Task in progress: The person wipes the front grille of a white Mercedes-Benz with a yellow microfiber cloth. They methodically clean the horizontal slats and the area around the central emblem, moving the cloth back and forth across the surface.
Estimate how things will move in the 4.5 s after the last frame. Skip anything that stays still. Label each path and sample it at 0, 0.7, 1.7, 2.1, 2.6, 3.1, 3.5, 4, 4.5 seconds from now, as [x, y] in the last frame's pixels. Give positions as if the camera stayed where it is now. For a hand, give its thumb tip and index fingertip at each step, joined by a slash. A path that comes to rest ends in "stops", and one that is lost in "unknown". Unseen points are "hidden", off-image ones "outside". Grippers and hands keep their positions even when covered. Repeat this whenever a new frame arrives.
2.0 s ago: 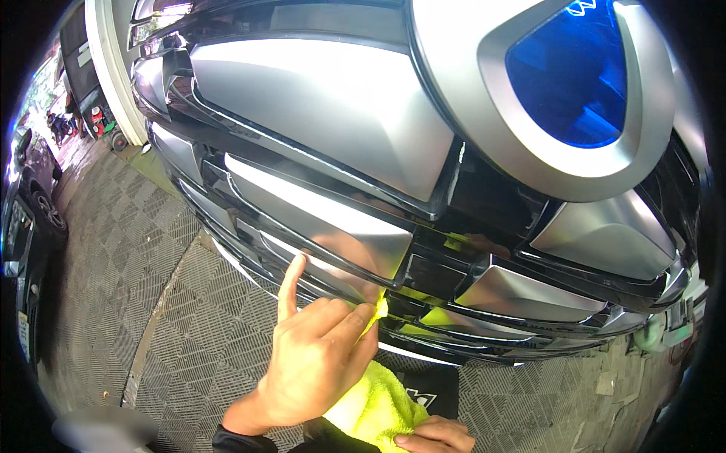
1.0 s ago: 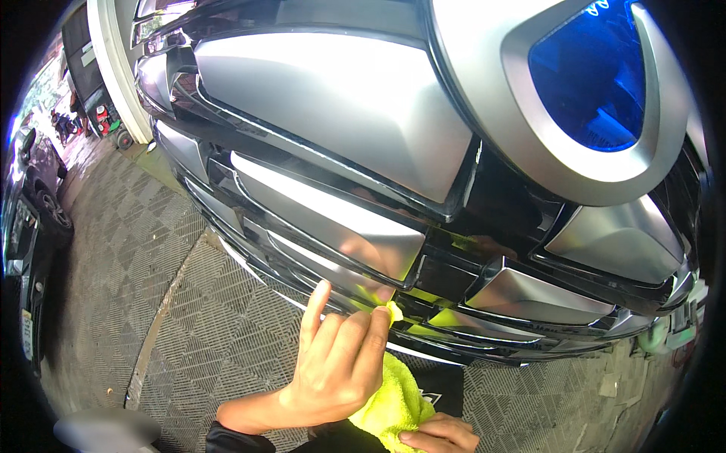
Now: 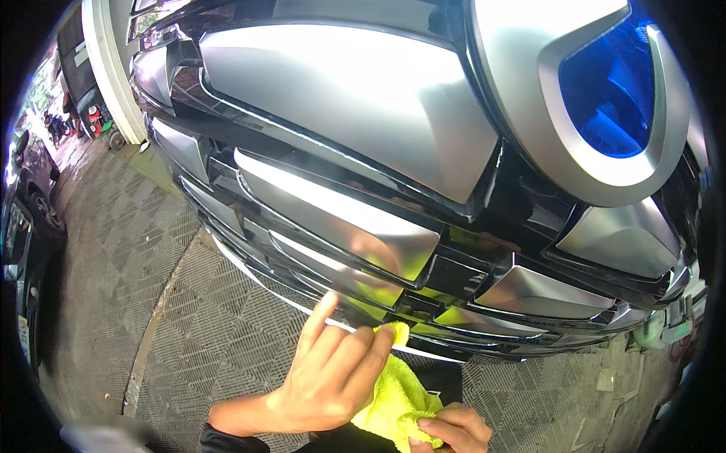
yellow microfiber cloth: [397, 399] [383, 385] [382, 384] [356, 367] [396, 420] [356, 370] [357, 365] [340, 360] [325, 350]
left hand: [362, 357]/[383, 325] [357, 345]/[379, 312] [351, 324]/[376, 311] [308, 298]/[319, 284] [370, 330]/[379, 311] [302, 300]/[322, 284] [321, 304]/[344, 294] [305, 293]/[318, 281] [268, 270]/[286, 252]
right hand: [416, 435]/[423, 420] [410, 435]/[416, 419] [407, 440]/[410, 419] [400, 440]/[401, 419] [399, 445]/[396, 441] [401, 437]/[404, 421] [399, 434]/[400, 424] [389, 432]/[386, 425] [386, 432]/[381, 421]

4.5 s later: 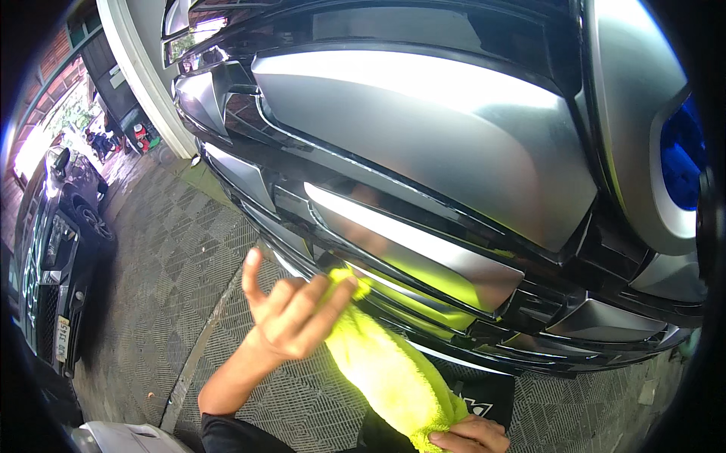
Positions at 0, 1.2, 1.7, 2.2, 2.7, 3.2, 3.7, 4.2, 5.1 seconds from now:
yellow microfiber cloth: [388, 371] [387, 367] [423, 389] [396, 369] [416, 368] [407, 375] [387, 375] [390, 385] [356, 390]
left hand: [333, 291]/[352, 274] [316, 275]/[324, 253] [377, 328]/[394, 307] [327, 289]/[348, 276] [370, 320]/[388, 300] [352, 365]/[370, 356] [327, 385]/[338, 381] [339, 397]/[345, 399] [320, 411]/[324, 414]
right hand: [437, 449]/[435, 439] [441, 449]/[443, 430] [447, 451]/[449, 434] [446, 452]/[449, 431] [457, 388]/[462, 374] [456, 350]/[459, 334] [453, 343]/[450, 337] [458, 349]/[456, 331] [416, 343]/[424, 339]

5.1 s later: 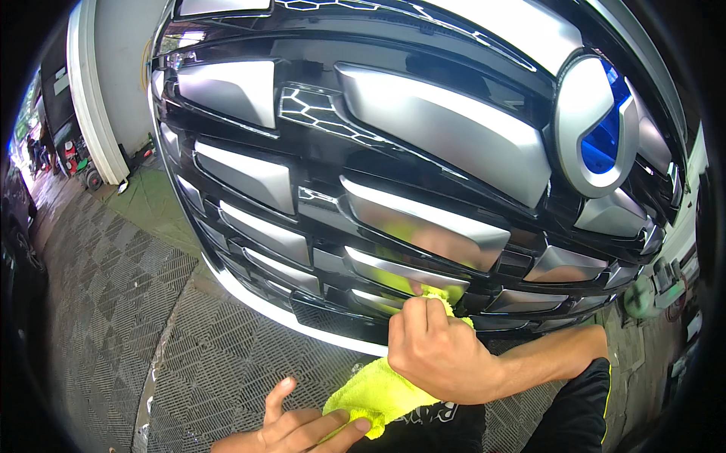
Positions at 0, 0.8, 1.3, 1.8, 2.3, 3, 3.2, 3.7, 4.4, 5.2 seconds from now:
yellow microfiber cloth: [380, 391] [341, 393] [329, 378] [400, 384] [422, 394] [406, 370] [397, 358] [403, 356] [421, 361] [461, 368]
left hand: [347, 425]/[364, 422] [301, 428]/[316, 430] [309, 422]/[326, 426] [350, 413]/[367, 410] [349, 424]/[363, 422] [336, 308]/[336, 291] [321, 277]/[335, 255] [327, 291]/[343, 250] [332, 292]/[349, 248] [393, 320]/[417, 288]
right hand: [418, 334]/[427, 327] [367, 315]/[376, 309] [363, 312]/[371, 307] [439, 331]/[442, 323] [463, 326]/[471, 320] [461, 353]/[464, 340] [446, 377]/[455, 372] [443, 397]/[448, 383] [462, 407]/[468, 407] [479, 408]/[487, 401]

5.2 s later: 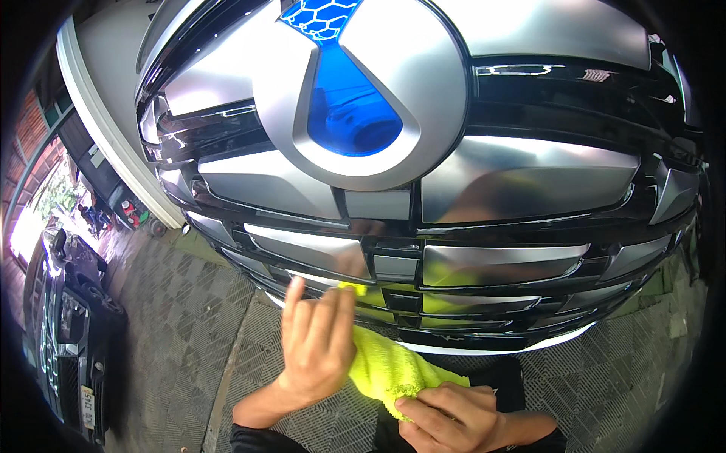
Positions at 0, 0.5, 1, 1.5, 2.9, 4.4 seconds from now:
yellow microfiber cloth: [388, 368] [390, 366] [400, 377] [396, 366] [388, 369] [381, 375]
left hand: [332, 319]/[344, 292] [324, 315]/[336, 283] [350, 327]/[360, 293] [335, 313]/[348, 286] [335, 309]/[347, 286] [318, 321]/[332, 301]
right hand: [408, 413]/[410, 408] [416, 414]/[420, 410] [417, 422]/[421, 418] [422, 421]/[430, 421] [408, 430]/[402, 424] [402, 441]/[394, 435]

